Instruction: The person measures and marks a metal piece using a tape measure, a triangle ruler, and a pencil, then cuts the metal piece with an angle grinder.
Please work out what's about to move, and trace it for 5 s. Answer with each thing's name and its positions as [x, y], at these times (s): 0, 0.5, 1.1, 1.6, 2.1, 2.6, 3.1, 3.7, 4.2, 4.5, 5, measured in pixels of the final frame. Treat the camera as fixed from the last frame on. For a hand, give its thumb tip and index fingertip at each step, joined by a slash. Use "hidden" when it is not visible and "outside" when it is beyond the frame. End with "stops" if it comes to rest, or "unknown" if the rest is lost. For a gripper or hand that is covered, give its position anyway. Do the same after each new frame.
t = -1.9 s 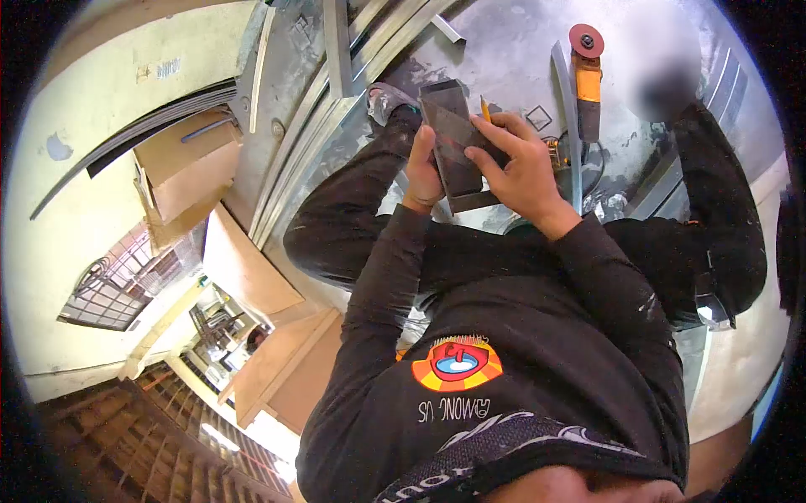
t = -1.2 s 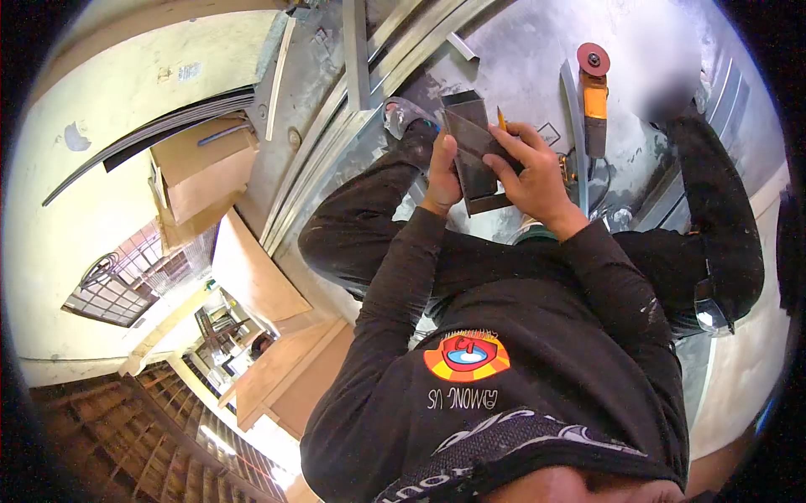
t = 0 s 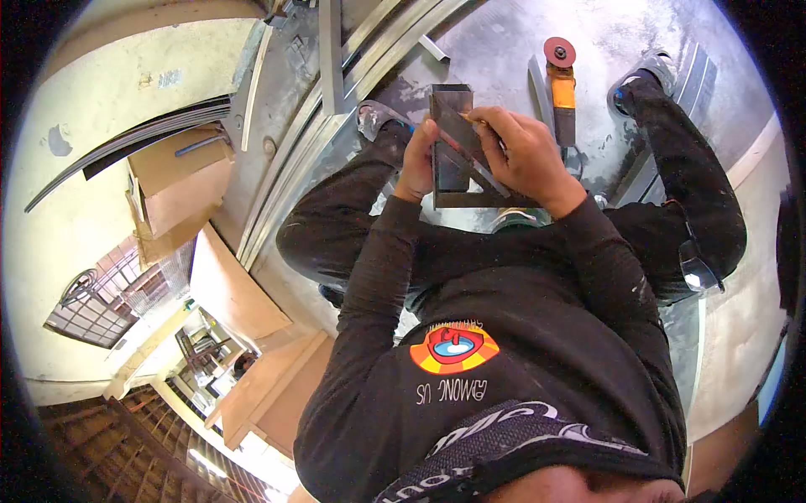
short rectangular metal tube: [452, 136] [459, 147] [458, 149] [458, 149] [458, 152] [453, 148] [456, 149] [443, 134] [426, 121] [424, 119] [444, 121]
metal triangle ruler: [462, 172] [466, 182] [468, 187] [468, 192] [475, 193] [470, 191] [468, 192] [453, 178] [515, 70] [483, 125] [466, 157]
yellow pencil: [472, 117] [469, 112] [467, 110] [466, 112] [468, 119] [477, 119] [469, 114] [491, 138] hidden hidden hidden
left hand: [424, 120]/[456, 122] [439, 125]/[464, 126] [438, 124]/[463, 135] [437, 127]/[467, 121] [435, 128]/[461, 116] [432, 130]/[462, 118] [437, 127]/[465, 119] [410, 114]/[448, 120] [406, 100]/[432, 97] [409, 102]/[436, 104] [440, 99]/[457, 103]
right hand: [481, 131]/[474, 116] [482, 125]/[473, 109] [481, 125]/[473, 107] [478, 127]/[471, 112] [480, 131]/[473, 115] [488, 132]/[480, 118] [479, 128]/[472, 111] [489, 139]/[491, 127] [544, 59]/[537, 60] [496, 116]/[500, 117] [489, 129]/[488, 121]

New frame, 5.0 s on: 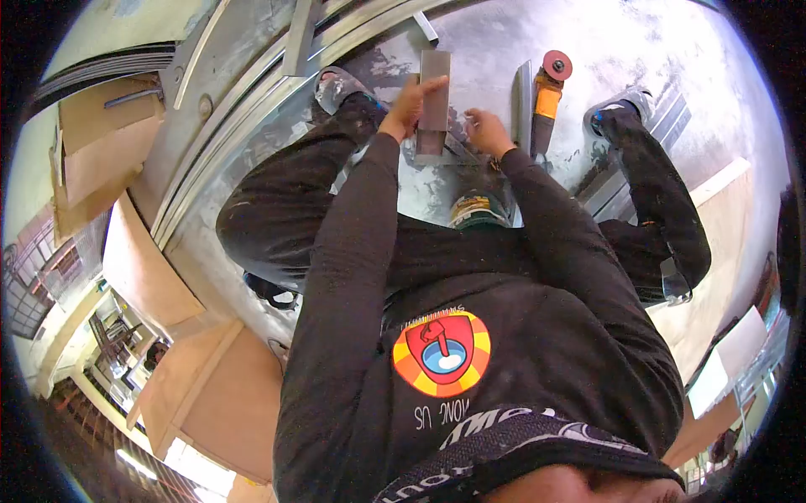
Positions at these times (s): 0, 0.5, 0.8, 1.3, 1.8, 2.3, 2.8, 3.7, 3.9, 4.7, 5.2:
short rectangular metal tube: [433, 102] [477, 82] [468, 79] [455, 86] stops
clear safety glasses: [675, 280] [675, 280] [675, 280] [675, 280] [675, 280] [675, 280] [711, 277] [504, 338] [487, 402] hidden hidden
left hand: [437, 78]/[448, 87] [478, 94]/[468, 72] [470, 92]/[463, 70] [313, 45]/outside unknown
right hand: [465, 121]/[464, 113] [545, 125]/[561, 124] [515, 126]/[521, 113] [525, 115]/[530, 108] unknown

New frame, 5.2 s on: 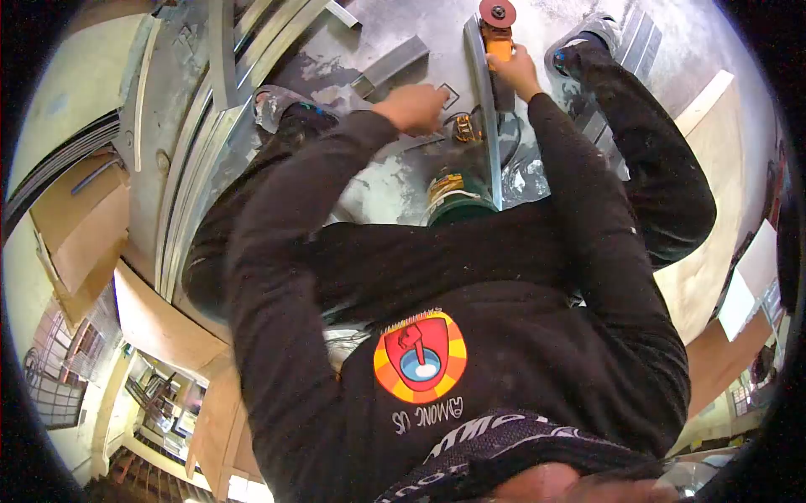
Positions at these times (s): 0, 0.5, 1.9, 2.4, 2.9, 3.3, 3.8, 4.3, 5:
orange and black angle grinder: [500, 53] [521, 59] [496, 56] [492, 59] [491, 87] [492, 93] stops
left hand: [439, 127]/[437, 100] [492, 119]/[463, 104] [528, 114]/[523, 102] [491, 121]/[485, 99] [397, 84]/[389, 70] [395, 81]/[391, 71] stops
right hand: [483, 55]/[515, 45] [505, 61]/[513, 55] [508, 27]/[490, 19] [472, 43]/[489, 20] [471, 89]/[479, 58] [469, 95]/[484, 62] stops

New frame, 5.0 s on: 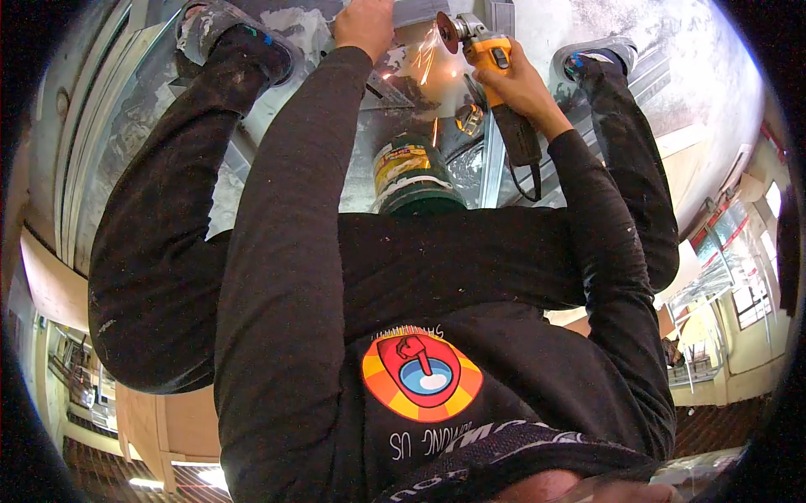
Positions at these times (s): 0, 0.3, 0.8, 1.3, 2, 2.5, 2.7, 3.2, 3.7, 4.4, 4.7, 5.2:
right hand: [475, 73]/[503, 39] [475, 70]/[500, 36] [490, 68]/[510, 35] [480, 70]/[503, 40] [477, 67]/[500, 41] [478, 65]/[501, 38] [478, 67]/[502, 40] [478, 64]/[500, 39] [478, 61]/[501, 31] stops

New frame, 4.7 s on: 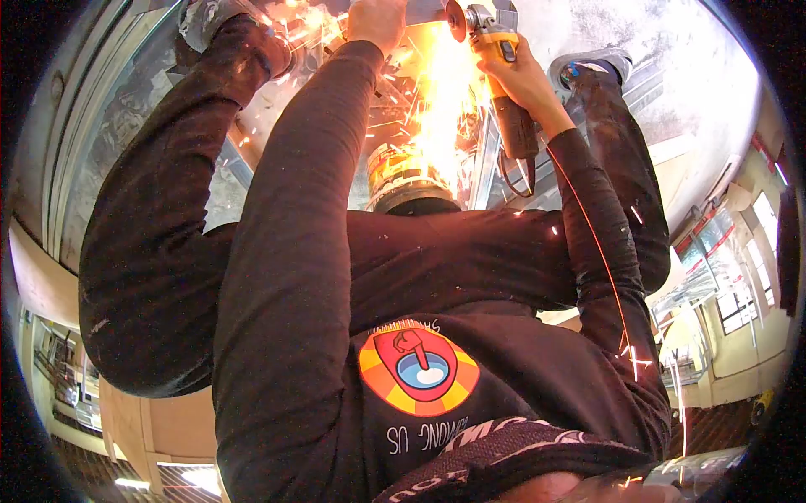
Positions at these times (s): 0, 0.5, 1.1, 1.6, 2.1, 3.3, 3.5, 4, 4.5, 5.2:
short rectangular metal tube: [412, 11] [413, 12] [414, 8] outside [409, 8] [411, 17] stops
orange and black angle grinder: [506, 70] [506, 71] [521, 74] [515, 88] [510, 81] [508, 84] [507, 83] [509, 78] [511, 75] [516, 72]
left hand: [398, 11]/[397, 6] [394, 12]/[397, 7] [396, 14]/outside [405, 8]/outside [397, 28]/outside unknown
right hand: [478, 62]/[503, 39] [479, 62]/[502, 36] [499, 61]/[515, 35] [494, 82]/[512, 48] [486, 74]/[507, 45] [483, 79]/[505, 47] [484, 78]/[505, 47] [484, 70]/[505, 44] stops

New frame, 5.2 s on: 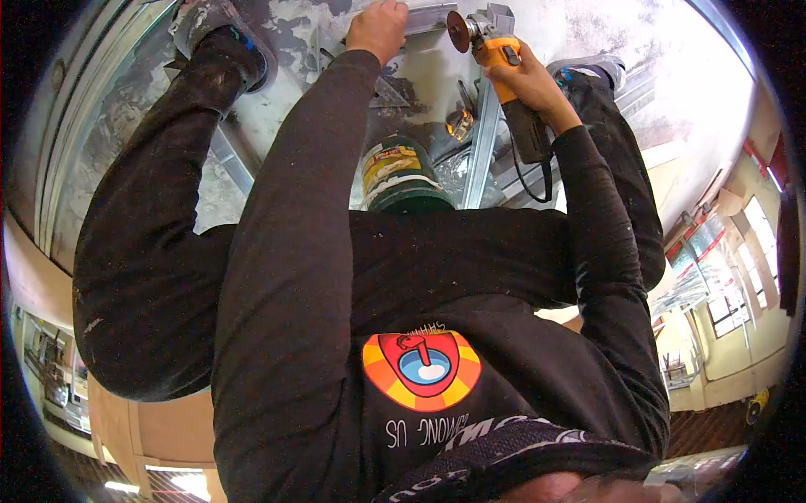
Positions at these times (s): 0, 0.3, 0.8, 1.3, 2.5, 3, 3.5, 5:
left hand: [397, 34]/[397, 16] [397, 32]/[398, 15] [398, 18]/[398, 15] [397, 21]/[398, 13] [396, 20]/[401, 13] [398, 27]/[405, 20] stops

